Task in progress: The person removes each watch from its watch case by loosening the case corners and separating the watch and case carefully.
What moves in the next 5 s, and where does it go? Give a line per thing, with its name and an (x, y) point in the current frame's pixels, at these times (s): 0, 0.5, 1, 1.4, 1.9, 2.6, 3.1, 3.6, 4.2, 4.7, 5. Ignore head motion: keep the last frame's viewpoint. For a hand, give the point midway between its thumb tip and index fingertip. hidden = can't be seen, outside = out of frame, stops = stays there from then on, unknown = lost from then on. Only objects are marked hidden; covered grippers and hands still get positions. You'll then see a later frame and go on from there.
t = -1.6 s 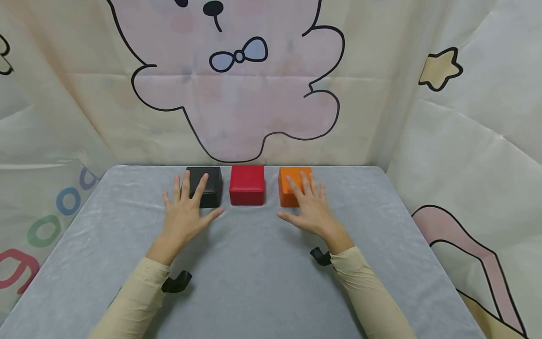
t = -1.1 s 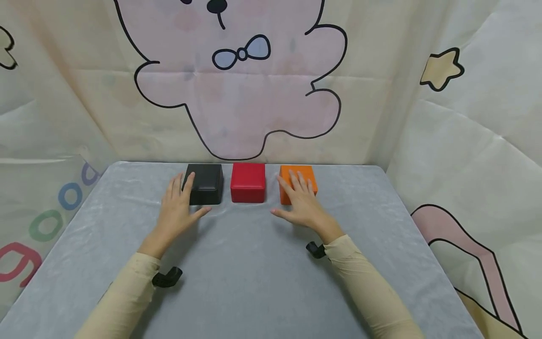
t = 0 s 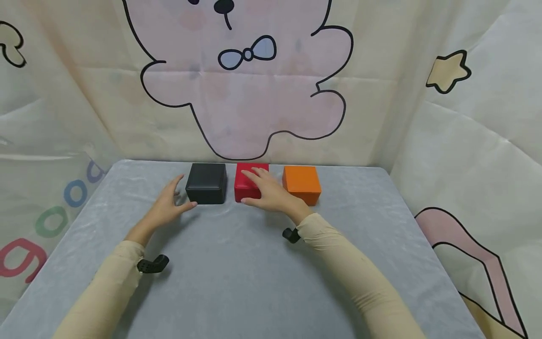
left hand: (191, 188) (193, 186) (195, 185) (196, 180) (197, 175) (204, 173) (205, 177) (204, 176) (205, 174) stops
right hand: (245, 187) (230, 182) (222, 179) (220, 182) (220, 185) (218, 192) (222, 192) stops

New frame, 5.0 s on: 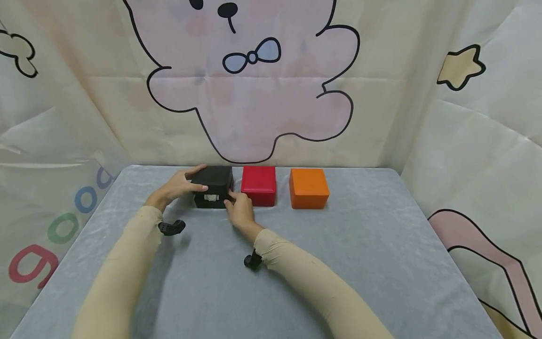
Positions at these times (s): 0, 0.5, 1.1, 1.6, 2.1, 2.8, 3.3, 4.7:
black watch case: (213, 186) (213, 186) (214, 184) (214, 179) stops
left hand: (209, 176) (209, 172) (210, 167) (207, 158) (200, 154) (199, 159) (197, 169) (212, 187)

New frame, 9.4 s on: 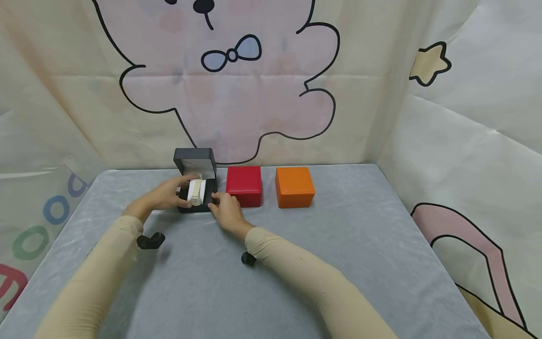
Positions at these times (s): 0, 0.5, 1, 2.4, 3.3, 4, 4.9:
wristwatch with cream strap: (196, 196) (195, 191) (190, 195) (209, 205) (232, 216) (242, 219) (246, 224)
white watch cushion: (194, 190) (193, 184) (188, 189) (206, 199) (228, 209) (237, 213) (239, 217)
left hand: (199, 191) (195, 184) (190, 188) (209, 201) (231, 210) (240, 213) (243, 218)
right hand: (212, 200) (213, 199) (213, 199) (228, 199) (237, 211) (238, 218) (240, 226)

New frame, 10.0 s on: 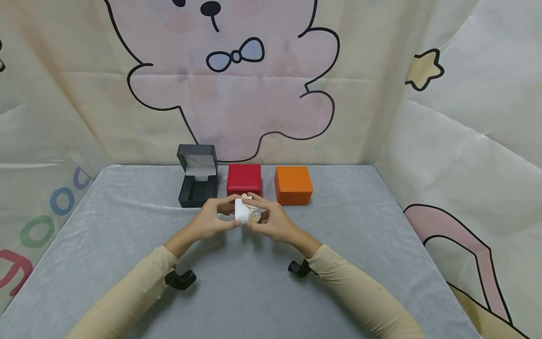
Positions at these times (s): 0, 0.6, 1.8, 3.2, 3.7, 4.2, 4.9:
white watch cushion: (241, 211) (242, 211) (241, 215) (235, 213) (232, 211) (227, 211) (221, 208)
left hand: (244, 209) (245, 208) (245, 213) (236, 212) (233, 210) (227, 210) (222, 208)
right hand: (246, 213) (247, 213) (248, 217) (259, 208) (259, 211) stops

